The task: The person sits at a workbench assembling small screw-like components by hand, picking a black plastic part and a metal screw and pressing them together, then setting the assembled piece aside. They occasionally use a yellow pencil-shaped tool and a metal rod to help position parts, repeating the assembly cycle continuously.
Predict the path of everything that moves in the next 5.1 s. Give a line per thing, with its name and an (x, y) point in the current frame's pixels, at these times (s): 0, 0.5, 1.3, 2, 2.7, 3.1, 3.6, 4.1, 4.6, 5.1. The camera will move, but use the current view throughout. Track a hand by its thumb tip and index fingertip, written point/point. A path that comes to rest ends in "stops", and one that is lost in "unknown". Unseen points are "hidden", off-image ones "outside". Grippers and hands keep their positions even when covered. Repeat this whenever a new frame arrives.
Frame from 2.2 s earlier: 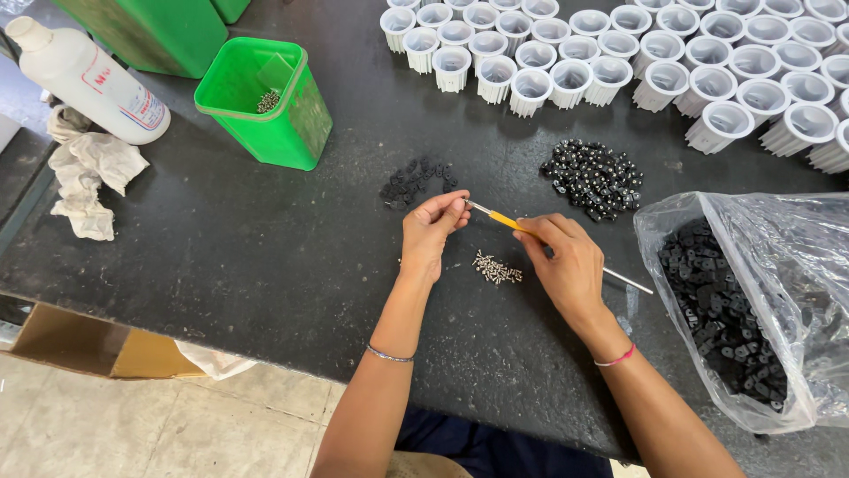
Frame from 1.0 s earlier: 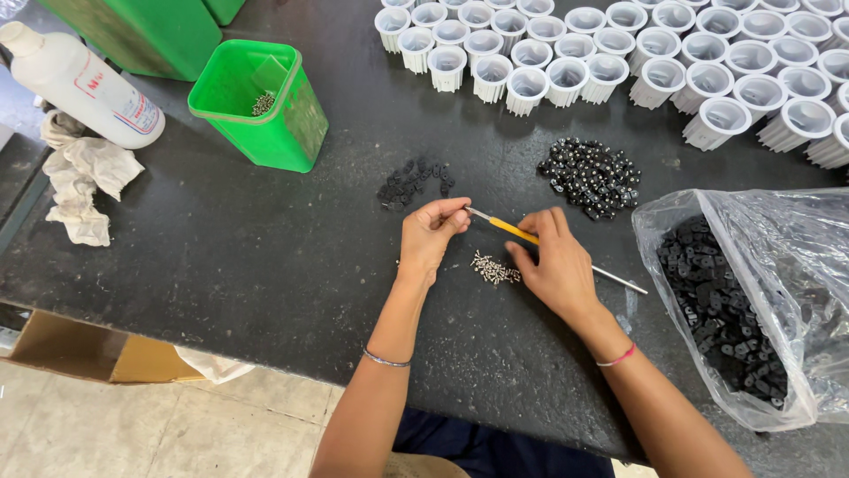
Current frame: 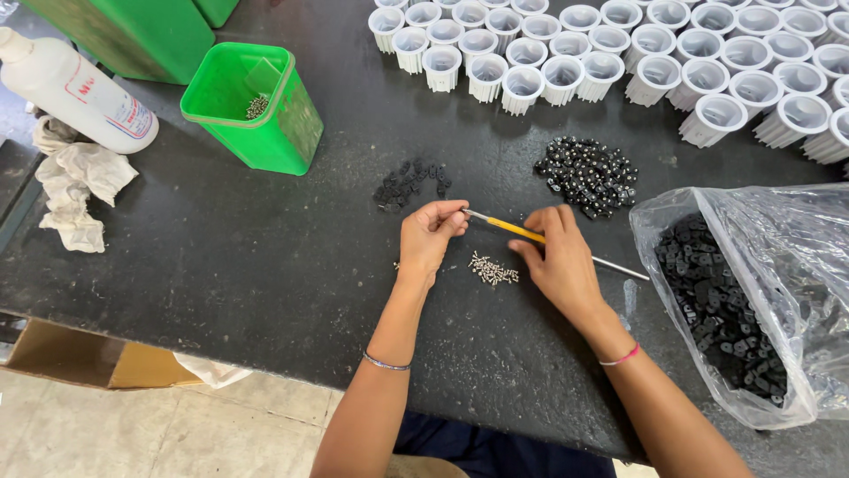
yellow-handled screwdriver with metal rod: (553, 243) (551, 244) (550, 245) (549, 243) (558, 245) (574, 241) stops
small black plastic part: hidden hidden hidden hidden hidden hidden hidden hidden (455, 214) (486, 218)
left hand: (462, 213)/(465, 202) (459, 213)/(462, 201) (456, 216)/(460, 203) (456, 213)/(460, 201) (462, 213)/(463, 197) (461, 212)/(455, 191) (485, 224)/(478, 193) (443, 204)/(444, 191) (458, 217)/(453, 208) (484, 220)/(480, 209)
right hand: (525, 236)/(534, 227) (521, 237)/(531, 228) (529, 230)/(526, 230) (524, 238)/(531, 232) (536, 228)/(536, 228) (547, 217)/(551, 214) (537, 217)/(540, 207) (547, 217)/(542, 204) (499, 261)/(493, 248) (503, 241)/(505, 233)

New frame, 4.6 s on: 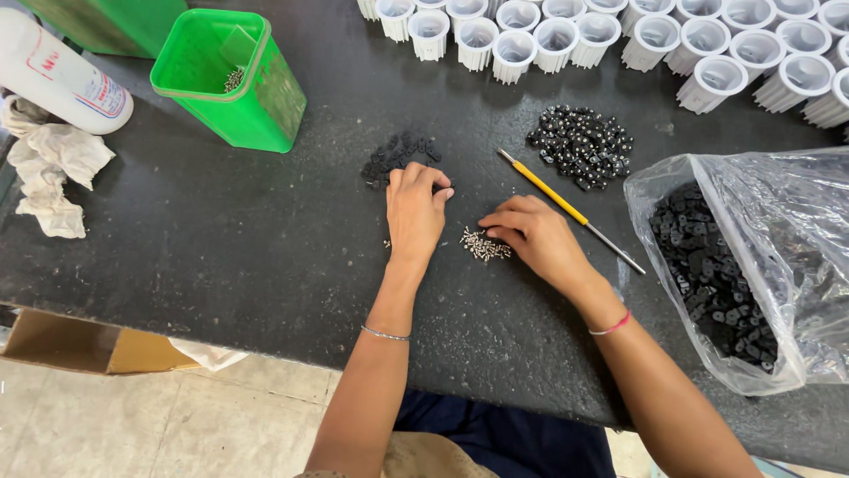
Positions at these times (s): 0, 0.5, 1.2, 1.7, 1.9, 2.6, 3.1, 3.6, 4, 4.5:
small black plastic part: (447, 189) (478, 193) (496, 202) (502, 203) (503, 201) (505, 206) (505, 200) (450, 172) (485, 189) (502, 198)
left hand: (450, 192)/(445, 183) (476, 195)/(473, 183) (492, 208)/(489, 197) (496, 209)/(493, 201) (498, 207)/(494, 198) (500, 209)/(497, 203) (501, 205)/(501, 195) (454, 176)/(456, 168) (481, 196)/(482, 183) (495, 204)/(495, 196)
right hand: (492, 236)/(486, 223) (496, 215)/(498, 207) (504, 204)/(514, 196) (511, 205)/(506, 193) (511, 204)/(508, 192) (515, 206)/(509, 197) (514, 198)/(508, 191) (482, 239)/(478, 229) (510, 202)/(509, 192) (515, 203)/(514, 195)

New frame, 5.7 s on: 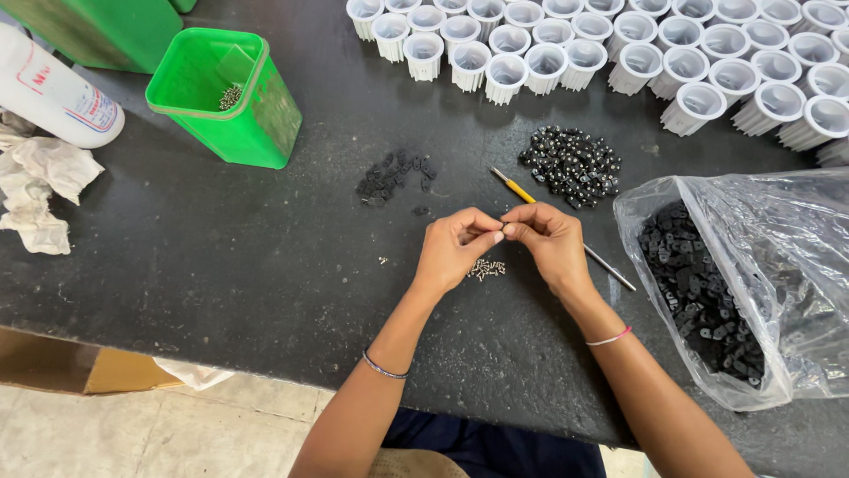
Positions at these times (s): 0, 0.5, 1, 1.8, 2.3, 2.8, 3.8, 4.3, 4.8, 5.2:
small black plastic part: hidden hidden (415, 212) (459, 206) (489, 217) (496, 222) (475, 202) (460, 195) (495, 215) (498, 220)
left hand: (497, 233)/(496, 229) (420, 187)/(422, 178) (420, 215)/(415, 205) (459, 211)/(457, 200) (483, 223)/(481, 215) (489, 228)/(487, 220) (470, 210)/(470, 199) (462, 203)/(466, 192) (492, 223)/(489, 219) (495, 226)/(491, 223)
right hand: (508, 228)/(505, 218) (571, 181)/(581, 164) (498, 232)/(493, 220) (478, 241)/(477, 234) (499, 220)/(505, 213) (503, 221)/(505, 209) (509, 257)/(504, 245) (502, 264)/(498, 255) (509, 220)/(510, 212) (508, 222)/(510, 214)

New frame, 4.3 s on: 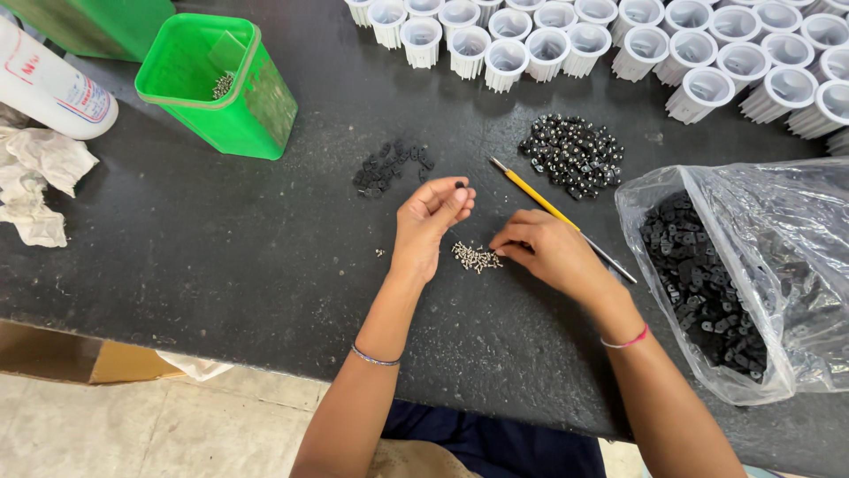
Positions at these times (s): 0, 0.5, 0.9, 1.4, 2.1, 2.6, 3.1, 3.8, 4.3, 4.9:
yellow-handled screwdriver with metal rod: (562, 219) (562, 219) (562, 219) (562, 219) (562, 219) (562, 219) (554, 223) (545, 236) (543, 236) (545, 243)
small black plastic part: (459, 186) (494, 206) (497, 211) (501, 220) (502, 217) (501, 221) (449, 184) (445, 190) (448, 192) (450, 201)
left hand: (461, 194)/(464, 183) (491, 214)/(488, 210) (494, 218)/(490, 214) (498, 226)/(495, 222) (501, 229)/(495, 218) (497, 224)/(498, 210) (444, 187)/(451, 176) (442, 190)/(448, 180) (446, 193)/(450, 182) (450, 201)/(454, 191)
right hand: (501, 256)/(497, 247) (509, 212)/(509, 203) (507, 214)/(510, 205) (511, 217)/(504, 209) (508, 215)/(504, 210) (509, 215)/(497, 210) (531, 205)/(536, 202) (502, 218)/(504, 203) (498, 222)/(500, 208) (508, 224)/(501, 215)

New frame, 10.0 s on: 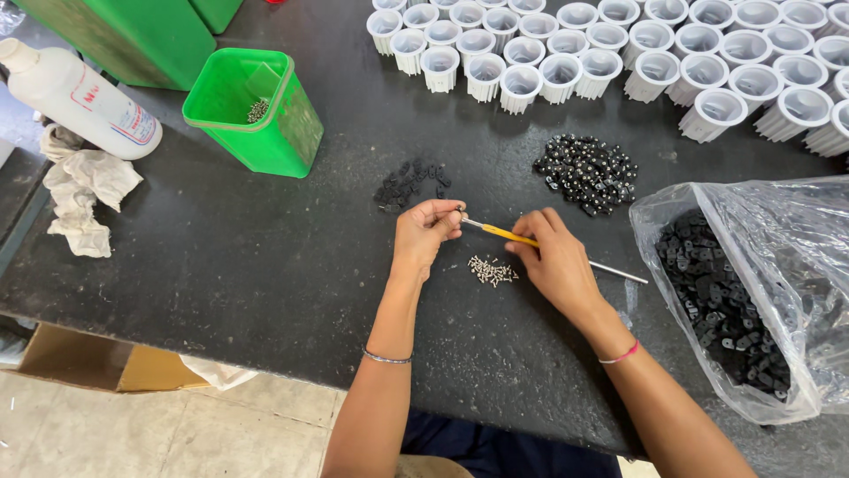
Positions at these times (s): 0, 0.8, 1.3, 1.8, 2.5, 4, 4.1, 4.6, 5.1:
yellow-handled screwdriver with metal rod: (553, 250) (574, 246) stops
small black plastic part: (462, 215) (449, 206) (557, 145) (642, 132) hidden hidden hidden hidden hidden
left hand: (458, 213)/(461, 203) (443, 206)/(453, 198) (543, 143)/(551, 124) (389, 141)/(383, 129) (451, 172)/(438, 148) (417, 166)/(417, 157) (413, 168)/(412, 160) (452, 189)/(454, 180) (444, 181)/(444, 173)
right hand: (511, 244)/(520, 231) (530, 226)/(526, 214) (505, 252)/(500, 243) (508, 250)/(504, 241) (575, 117)/(598, 102) (512, 262)/(506, 249) (507, 264)/(501, 252) stops

